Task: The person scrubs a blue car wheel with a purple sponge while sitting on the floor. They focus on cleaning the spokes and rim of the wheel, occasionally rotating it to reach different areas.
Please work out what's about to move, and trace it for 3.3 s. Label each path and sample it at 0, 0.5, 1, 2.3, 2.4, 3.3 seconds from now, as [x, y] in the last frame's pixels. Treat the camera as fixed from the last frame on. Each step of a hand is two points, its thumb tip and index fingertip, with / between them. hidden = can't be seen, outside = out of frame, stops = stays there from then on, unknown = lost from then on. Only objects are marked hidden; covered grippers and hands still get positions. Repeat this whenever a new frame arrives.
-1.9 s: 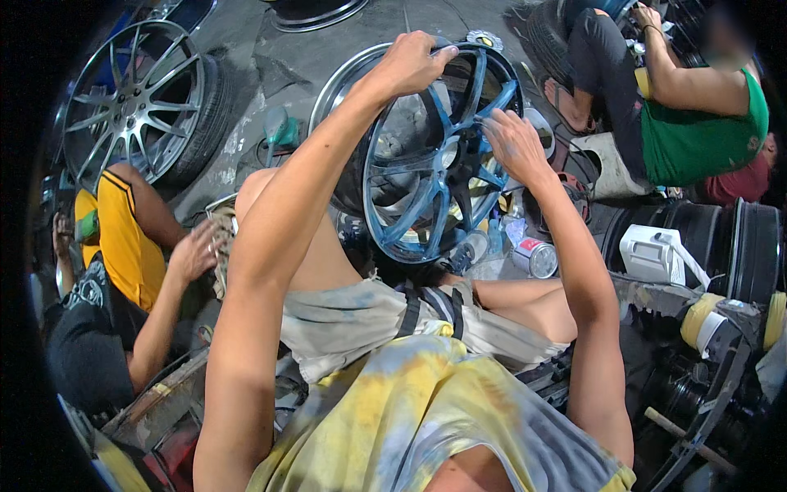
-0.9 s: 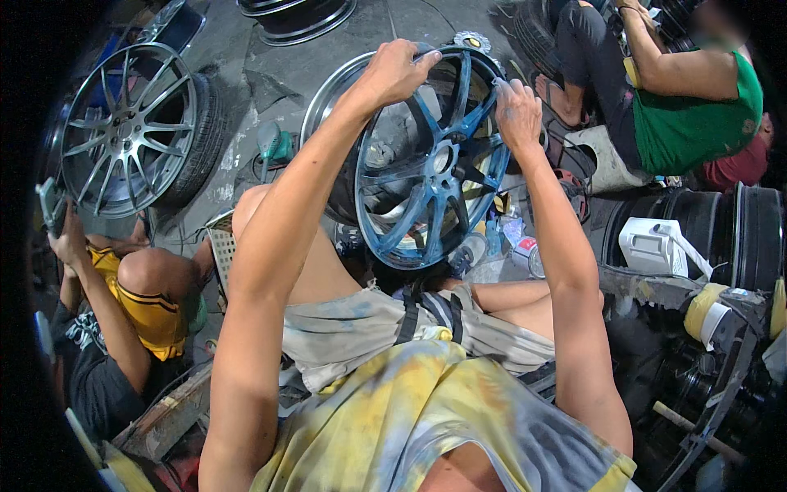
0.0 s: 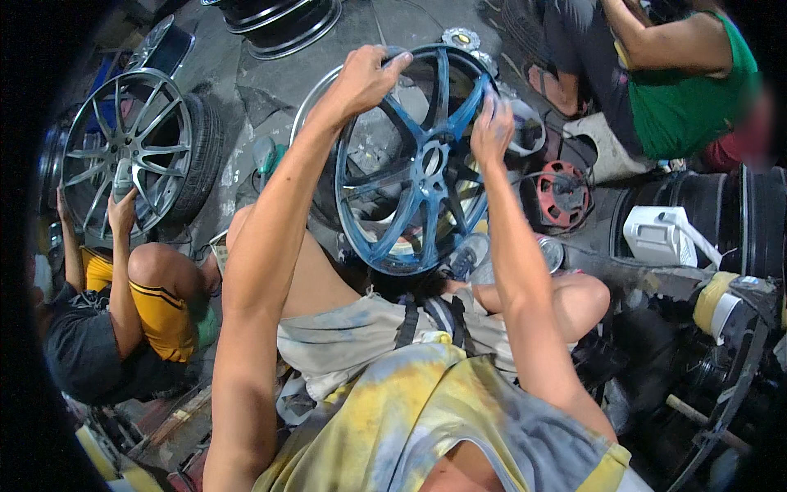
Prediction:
blue car wheel: [421, 160] [421, 160] [417, 159] [439, 158] [438, 155] [396, 140]
small purple sponge: [489, 95] [487, 96] [451, 131] [492, 204] [479, 204] [430, 206]
left hand: [408, 59]/[398, 58] [405, 57]/[394, 59] [403, 53]/[397, 53] [434, 27]/[416, 44] [388, 36]/[373, 38] [354, 67]/[351, 65]
right hand: [491, 98]/[489, 90] [486, 98]/[486, 92] [454, 147]/[451, 124] [493, 202]/[486, 205] [478, 203]/[474, 204] [427, 199]/[422, 210]

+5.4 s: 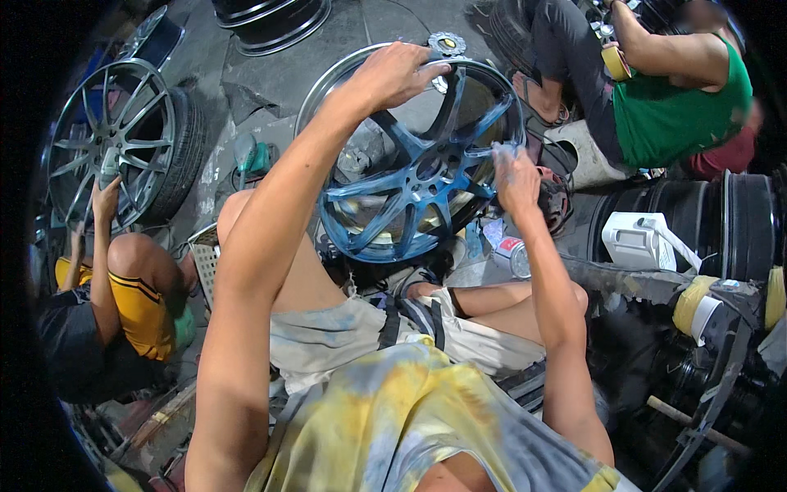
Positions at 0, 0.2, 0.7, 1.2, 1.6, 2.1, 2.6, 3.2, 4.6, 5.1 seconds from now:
small purple sponge: [503, 151] [511, 145] [503, 148] [484, 153] [477, 155] [501, 153] [494, 161] [490, 155] [480, 149] [478, 147]
left hand: [448, 69]/[429, 63] [444, 69]/[427, 67] [440, 68]/[429, 60] [440, 67]/[428, 63] [438, 67]/[426, 62] [436, 67]/[426, 63] [432, 65]/[420, 63] [430, 63]/[421, 60] [430, 65]/[423, 59] [422, 65]/[415, 61]
right hand: [496, 153]/[499, 145] [507, 147]/[510, 145] [490, 156]/[491, 147] [476, 160]/[478, 151] [478, 159]/[480, 150] [491, 163]/[494, 148] [478, 168]/[485, 155] [481, 161]/[486, 148] [480, 150]/[481, 143] [486, 150]/[473, 143]

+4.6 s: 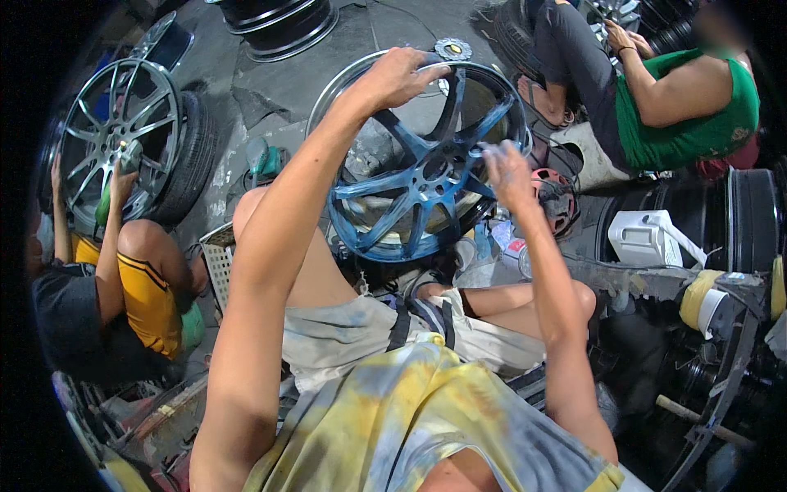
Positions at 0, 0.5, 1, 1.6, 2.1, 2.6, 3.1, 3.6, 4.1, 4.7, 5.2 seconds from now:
blue car wheel: [430, 162] [429, 162] [433, 163] [432, 163] [385, 161] [391, 163] [391, 166] [382, 166] [362, 166] stops
small purple sponge: [491, 151] [489, 149] [479, 144] [498, 116] [419, 177] [421, 141] [427, 147] [431, 165] [405, 96] [407, 90] [400, 116]
left hand: [443, 69]/[436, 63] [435, 69]/[428, 65] [433, 68]/[424, 66] [418, 69]/[405, 72] [337, 66]/[319, 68] [358, 59]/[333, 63] [360, 61]/[333, 68] [340, 62]/[321, 63] [305, 65]/[287, 77] [306, 70]/[283, 89] [314, 65]/[290, 83]
right hand: [491, 152]/[491, 146] [497, 152]/[484, 145] [481, 138]/[483, 126] [498, 111]/[482, 114] [417, 173]/[410, 168] [421, 143]/[423, 150] [433, 156]/[438, 158] [431, 164]/[435, 169] [402, 103]/[396, 98] [402, 107]/[398, 98] [393, 126]/[406, 101]

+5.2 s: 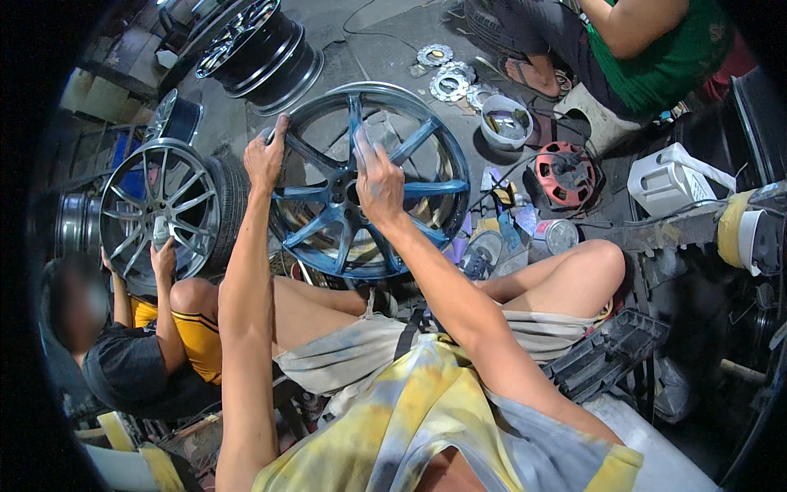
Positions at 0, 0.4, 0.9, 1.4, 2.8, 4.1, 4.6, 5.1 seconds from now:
blue car wheel: [362, 187] [361, 188] [361, 186] [378, 177] [378, 163] [382, 158] [378, 155] [360, 159]
small purple sponge: [362, 135] [361, 144] [442, 155] [477, 213] [486, 119] [507, 216] [495, 205] [336, 171]
left hand: [285, 117]/[278, 135] [285, 117]/[277, 135] [286, 115]/[275, 116] [330, 97]/[304, 87] [321, 98]/[302, 95] [310, 109]/[296, 130] [302, 114]/[295, 131] [273, 128]/[281, 149]
right hand: [358, 147]/[361, 121] [359, 150]/[361, 127] [438, 172]/[438, 156] [464, 206]/[469, 207] [477, 124]/[485, 108] [504, 215]/[508, 215] [493, 208]/[496, 205] [335, 176]/[332, 164]

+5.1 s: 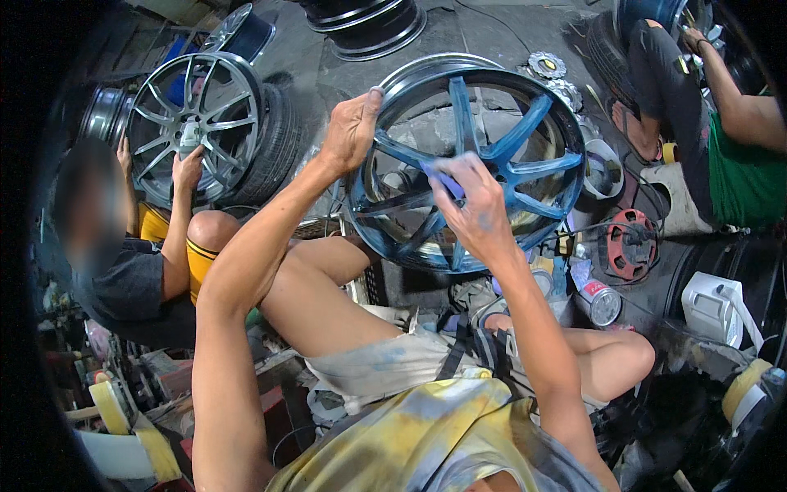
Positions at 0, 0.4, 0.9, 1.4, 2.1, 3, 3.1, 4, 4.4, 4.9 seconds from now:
small purple sponge: [444, 180] [416, 154] [425, 154] [409, 140] [427, 156] [438, 162] [434, 156] [442, 165] [424, 149] [428, 155]
left hand: [378, 92]/[374, 117] [382, 91]/[376, 115] [393, 85]/[385, 111] [394, 88]/[387, 112] [395, 85]/[385, 113] [399, 90]/[391, 118] [399, 91]/[391, 117] [400, 93]/[392, 118] [402, 83]/[392, 113] [400, 79]/[389, 111]
right hand: [440, 185]/[442, 170] [413, 161]/[407, 146] [422, 157]/[414, 143] [415, 157]/[402, 139] [419, 161]/[412, 145] [426, 161]/[424, 152] [424, 157]/[425, 148] [432, 165]/[428, 154] [432, 169]/[416, 145] [428, 165]/[413, 140]

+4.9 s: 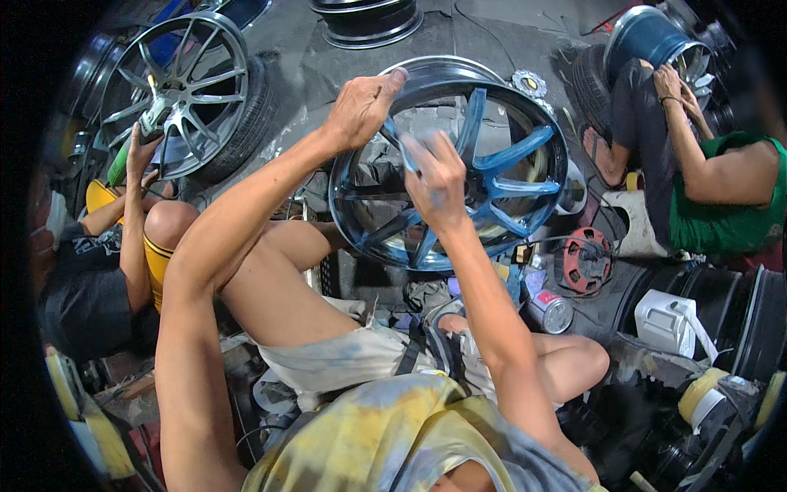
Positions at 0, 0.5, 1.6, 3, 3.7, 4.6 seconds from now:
blue car wheel: [451, 175] [452, 177] [455, 180] [465, 177] [466, 181] [468, 184]
small purple sponge: [412, 150] [418, 157] [411, 142] [437, 159] [442, 158] [518, 269]
left hand: [401, 73]/[379, 102] [398, 72]/[381, 101] [396, 72]/[380, 99] [438, 77]/[406, 93] [424, 75]/[413, 87] [432, 104]/[416, 78]
right hand: [410, 160]/[401, 133] [414, 161]/[409, 141] [418, 155]/[415, 140] [434, 166]/[431, 136] [432, 163]/[431, 139] [513, 265]/[528, 263]

